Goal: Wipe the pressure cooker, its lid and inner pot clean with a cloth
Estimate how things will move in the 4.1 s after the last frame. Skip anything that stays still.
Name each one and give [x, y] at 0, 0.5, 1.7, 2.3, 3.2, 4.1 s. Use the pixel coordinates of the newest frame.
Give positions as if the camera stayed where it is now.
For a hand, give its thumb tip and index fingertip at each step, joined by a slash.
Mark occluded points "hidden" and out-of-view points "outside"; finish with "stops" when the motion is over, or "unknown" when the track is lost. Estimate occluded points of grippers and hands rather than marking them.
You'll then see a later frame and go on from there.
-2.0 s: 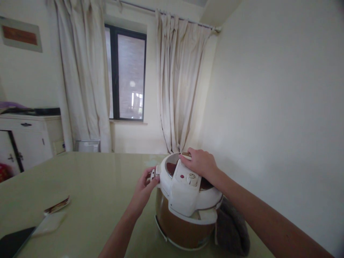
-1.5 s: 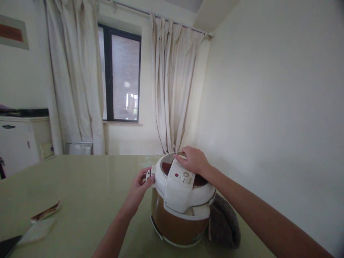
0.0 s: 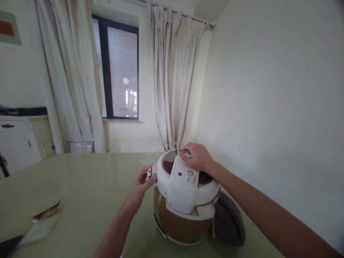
right hand: [178, 152]/[185, 155] [179, 151]/[185, 155] [178, 149]/[185, 155] [183, 143]/[185, 150] [218, 168]/[210, 160] [218, 173]/[215, 167]

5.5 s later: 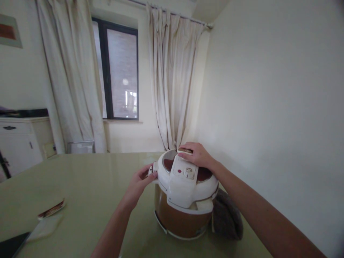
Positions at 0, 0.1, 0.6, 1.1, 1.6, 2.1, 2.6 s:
gray patterned cloth: [227, 216] [227, 216] [227, 216] [227, 216] [227, 216] [223, 221] [223, 223]
left hand: [157, 173]/[157, 165] [157, 173]/[157, 165] [158, 172]/[157, 165] [157, 171]/[157, 166] [157, 171]/[155, 162] [169, 219]/[150, 195] [181, 234]/[151, 199]
right hand: [178, 154]/[177, 151] [178, 154]/[177, 151] [177, 152]/[178, 152] [177, 152]/[179, 151] [217, 142]/[209, 141] [209, 193]/[208, 188] [211, 191]/[209, 190]

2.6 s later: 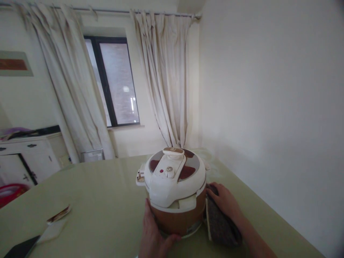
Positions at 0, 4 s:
olive-gold pressure cooker: [175, 207] [195, 170]
gray patterned cloth: [221, 221] [213, 202]
right hand: [207, 189]/[207, 187] [219, 185]/[220, 183]

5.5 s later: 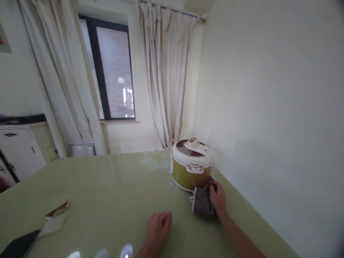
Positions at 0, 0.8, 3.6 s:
right hand: [211, 185]/[210, 183] [213, 186]/[211, 186] [187, 188]/[188, 175]

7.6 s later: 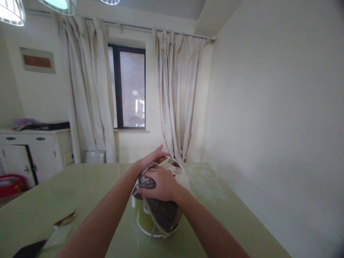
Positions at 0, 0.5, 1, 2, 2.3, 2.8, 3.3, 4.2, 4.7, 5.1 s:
gray patterned cloth: [160, 202] [172, 195] [151, 200] [148, 179] [167, 195] [155, 195] [148, 169] [165, 189] [144, 176] [163, 195]
left hand: [163, 144]/[172, 157] [135, 178]/[141, 176] unknown
right hand: [138, 194]/[144, 182] [172, 195]/[173, 184] [127, 191]/[133, 184] [155, 156]/[156, 162] [152, 158]/[156, 162] [144, 166]/[156, 163] [153, 158]/[156, 161] stops

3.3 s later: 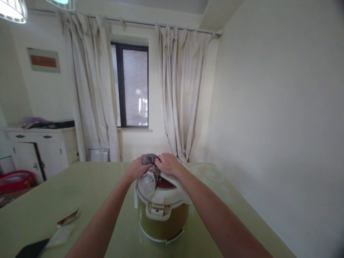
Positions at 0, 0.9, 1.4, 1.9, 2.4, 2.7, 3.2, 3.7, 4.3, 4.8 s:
gray patterned cloth: [150, 171] [168, 193] [146, 178] [166, 199] [153, 187] [161, 195] [149, 175] [159, 183] [173, 195] [181, 209]
left hand: [151, 163]/[150, 159] [170, 205]/[170, 187] [143, 172]/[142, 167] [163, 209]/[166, 190] [150, 186]/[152, 174] [157, 200]/[160, 183] [151, 169]/[151, 160] unknown
right hand: [155, 159]/[158, 162] [157, 159]/[157, 163] [156, 159]/[156, 163] [156, 159]/[157, 163] [156, 159]/[157, 164] [156, 159]/[157, 163] [157, 157]/[155, 158] [157, 157]/[154, 152] [157, 157]/[154, 156] [157, 158]/[153, 159]

